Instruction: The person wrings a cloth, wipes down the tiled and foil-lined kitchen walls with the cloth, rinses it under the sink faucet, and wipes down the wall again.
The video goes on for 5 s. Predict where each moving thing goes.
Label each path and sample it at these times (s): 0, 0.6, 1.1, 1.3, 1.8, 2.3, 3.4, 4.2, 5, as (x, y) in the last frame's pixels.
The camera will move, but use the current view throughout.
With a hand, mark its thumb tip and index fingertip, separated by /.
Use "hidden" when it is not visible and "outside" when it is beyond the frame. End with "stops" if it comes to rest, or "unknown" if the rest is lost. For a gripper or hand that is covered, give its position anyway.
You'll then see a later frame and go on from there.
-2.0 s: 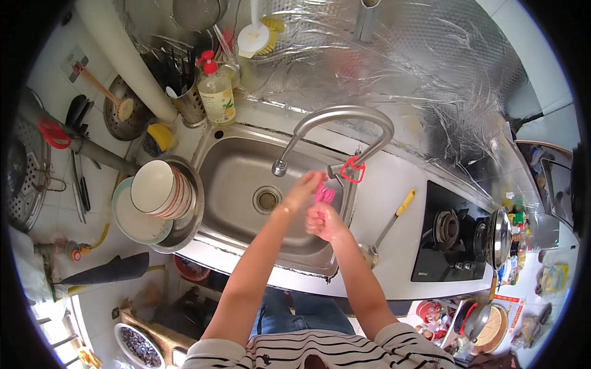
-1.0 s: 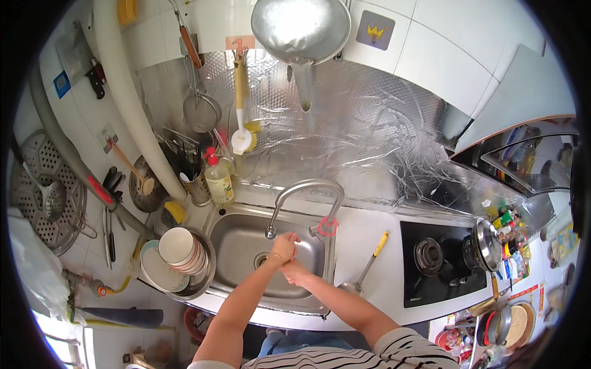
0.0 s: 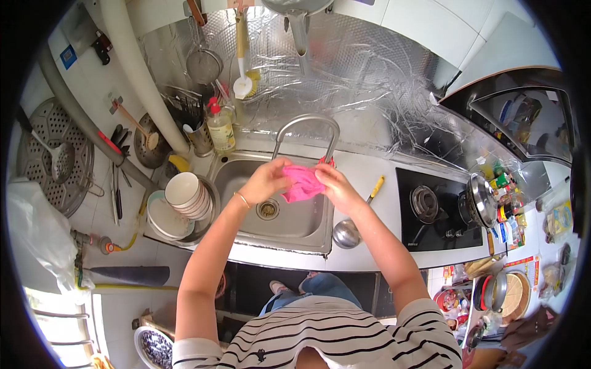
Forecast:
pink cloth: (302, 183) (352, 162) (373, 158) (370, 140) (349, 119) (365, 36) (399, 1) outside (489, 3)
left hand: (293, 185)/(296, 174) (330, 155)/(342, 151) (369, 161)/(367, 149) (373, 137)/(369, 133) (341, 107)/(340, 107) (353, 27)/(347, 26) (323, 77)/(325, 71) (333, 94)/(335, 89) (328, 101)/(330, 98)
right hand: (318, 171)/(310, 171) (365, 158)/(360, 157) (375, 148)/(371, 142) (388, 121)/(382, 115) (366, 119)/(364, 116) (383, 32)/(392, 29) (383, 5)/outside outside unknown

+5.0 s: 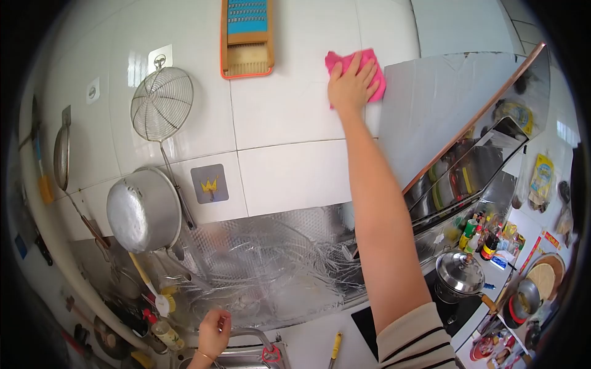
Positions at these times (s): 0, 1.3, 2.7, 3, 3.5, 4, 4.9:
pink cloth: (356, 77) (343, 167) (257, 229) (268, 291) (270, 315) (334, 115) (312, 105)
left hand: (228, 321)/(228, 318) (249, 354)/(249, 351) (253, 325)/(254, 322) (237, 294)/(242, 288) (280, 304)/(279, 295) (247, 319)/(249, 312) (275, 351)/(277, 348)
right hand: (338, 65)/(361, 55) (322, 163)/(348, 147) (254, 244)/(241, 228) (281, 273)/(256, 274) (292, 320)/(301, 290) (346, 90)/(354, 81) (290, 98)/(302, 71)

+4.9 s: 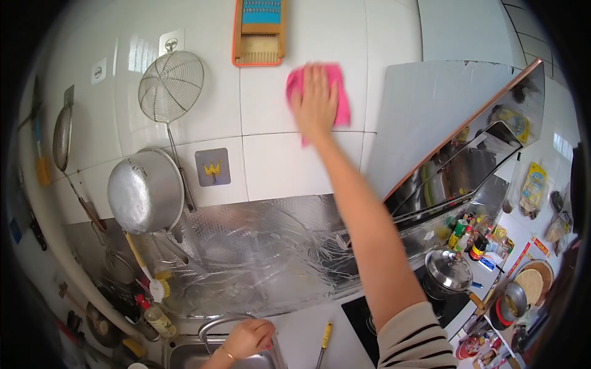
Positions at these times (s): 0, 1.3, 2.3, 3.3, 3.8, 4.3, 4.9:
pink cloth: (318, 98) (255, 117) (267, 256) (327, 215) (335, 200) (317, 234) (282, 228)
left hand: (269, 336)/(271, 333) (251, 358)/(251, 355) outside/(256, 367) outside outside outside outside
right hand: (297, 90)/(310, 66) (235, 127)/(237, 99) (269, 266)/(249, 265) (312, 208)/(329, 191) (330, 187)/(355, 182) (311, 225)/(336, 221) (263, 227)/(277, 209)

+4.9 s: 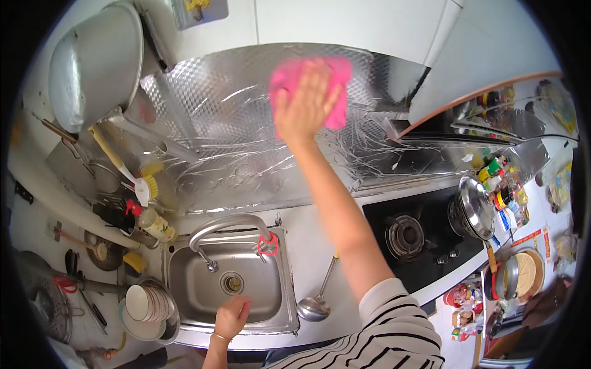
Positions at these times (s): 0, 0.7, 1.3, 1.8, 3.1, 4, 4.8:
pink cloth: (310, 93) (296, 117) (259, 124) (221, 82) (231, 176) (306, 189) (322, 190)
left hand: (247, 306)/(248, 303) (252, 297)/(252, 294) (255, 293)/(255, 289) (252, 301)/(251, 300) (255, 310)/(254, 308) (239, 320)/(239, 318) (259, 317)/(258, 315)
right hand: (282, 89)/(305, 64) (280, 136)/(264, 119) (250, 147)/(231, 130) (208, 108)/(195, 89) (236, 187)/(214, 189) (307, 203)/(288, 201) (324, 200)/(308, 199)

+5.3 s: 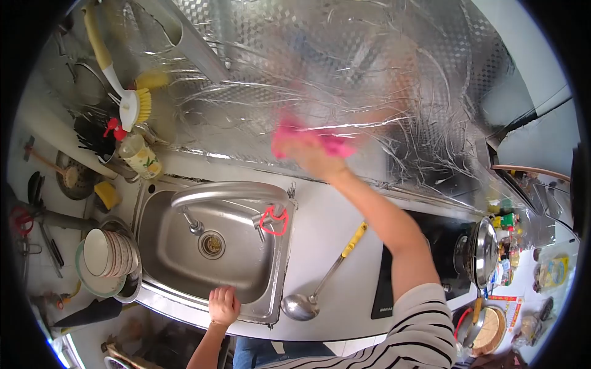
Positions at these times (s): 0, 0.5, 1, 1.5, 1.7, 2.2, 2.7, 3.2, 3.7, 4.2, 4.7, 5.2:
pink cloth: (308, 144) (423, 41) (368, 165) (377, 170) (387, 178) (416, 169) (431, 141) (483, 143) (492, 152) (484, 160) (480, 115) (348, 228)
left hand: (234, 297)/(233, 289) (234, 299)/(233, 291) (235, 300)/(235, 293) (235, 300)/(237, 295) (235, 301)/(237, 296) (234, 301)/(235, 297) (235, 301)/(236, 298) (237, 300)/(237, 298) (238, 300)/(237, 299) (237, 300)/(237, 298) (237, 300)/(237, 297) (317, 273)/(318, 252)
right hand: (299, 148)/(280, 135) (364, 68)/(360, 33) (359, 173)/(346, 160) (369, 177)/(356, 167) (381, 185)/(368, 176) (407, 167)/(429, 165) (438, 134)/(454, 151) (470, 148)/(496, 137) (492, 158)/(500, 141) (481, 152)/(488, 138) (477, 123)/(480, 118) (364, 216)/(361, 210)

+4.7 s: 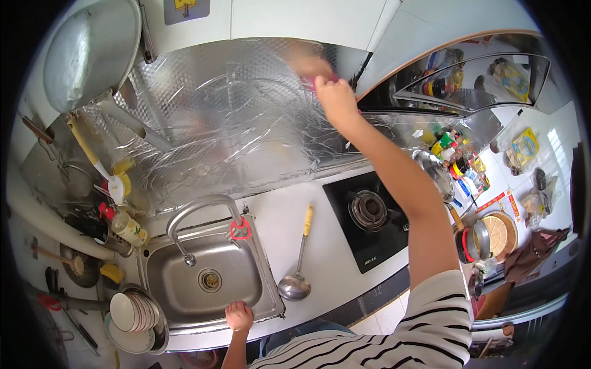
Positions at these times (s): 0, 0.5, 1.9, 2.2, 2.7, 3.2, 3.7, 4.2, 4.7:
pink cloth: (322, 86) (282, 204) (308, 145) (334, 128) (344, 124) (333, 148) (304, 173) (307, 174) (282, 178)
left hand: (245, 307)/(244, 306) (270, 237)/(263, 223) (314, 155)/(327, 145) (331, 139)/(344, 126) (340, 138)/(355, 126) (325, 158)/(340, 149) (301, 183)/(312, 174) (304, 184)/(316, 175) (280, 192)/(288, 178)
right hand: (324, 91)/(323, 88) (287, 191)/(284, 189) (357, 229)/(346, 228) (370, 238)/(359, 237) (377, 255)/(368, 254) (374, 263)/(365, 262) (374, 263)/(365, 263) (361, 253)/(352, 254) (340, 254)/(332, 256)

